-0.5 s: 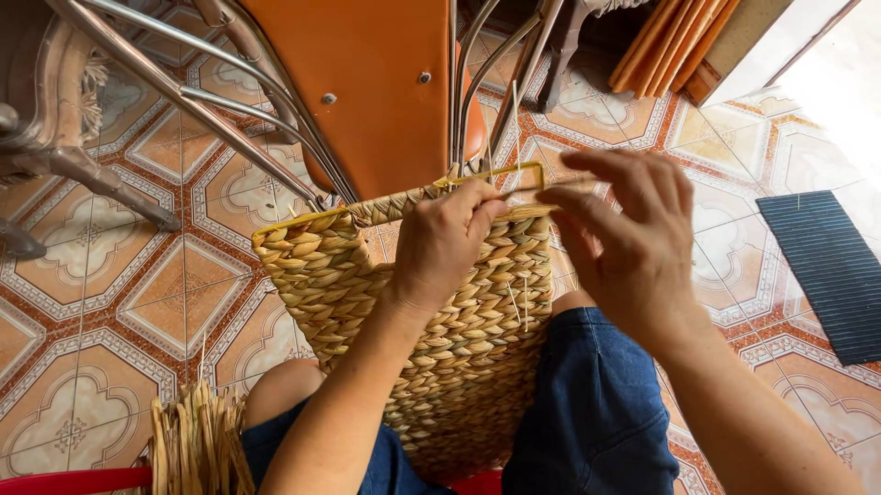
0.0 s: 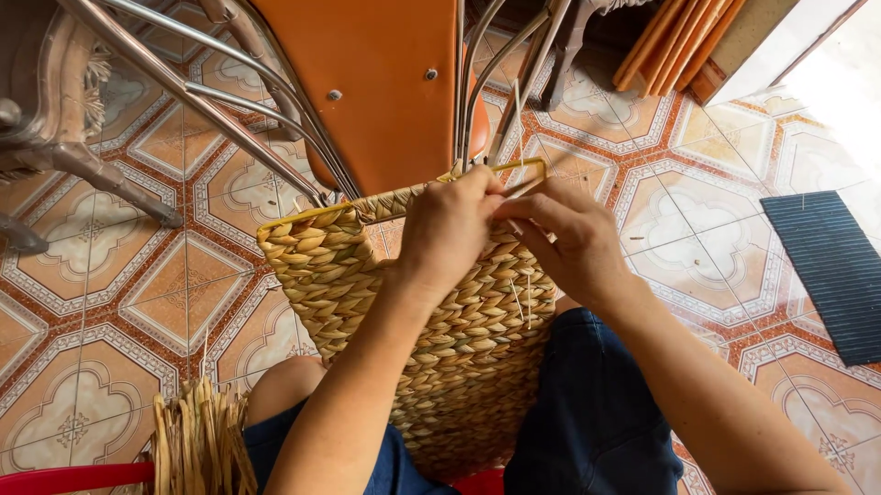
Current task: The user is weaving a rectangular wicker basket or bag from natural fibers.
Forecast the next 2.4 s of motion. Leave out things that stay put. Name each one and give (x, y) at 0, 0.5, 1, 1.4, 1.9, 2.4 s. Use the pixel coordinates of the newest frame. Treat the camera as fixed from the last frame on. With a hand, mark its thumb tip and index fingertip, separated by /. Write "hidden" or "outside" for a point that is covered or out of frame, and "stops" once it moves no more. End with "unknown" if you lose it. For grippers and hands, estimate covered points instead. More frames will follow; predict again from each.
dried fiber weaving strand: (520, 190) (532, 203) (555, 216) (552, 159) (611, 104) (549, 203)
left hand: (501, 196)/(499, 196) (486, 183)/(485, 166) (524, 207)/(515, 179) (509, 202)/(497, 195) (500, 181)/(495, 184) (525, 181)/(524, 191)
right hand: (507, 222)/(506, 210) (557, 200)/(572, 196) (578, 235)/(579, 222) (541, 195)/(534, 180) (578, 170)/(566, 174) (567, 204)/(564, 199)

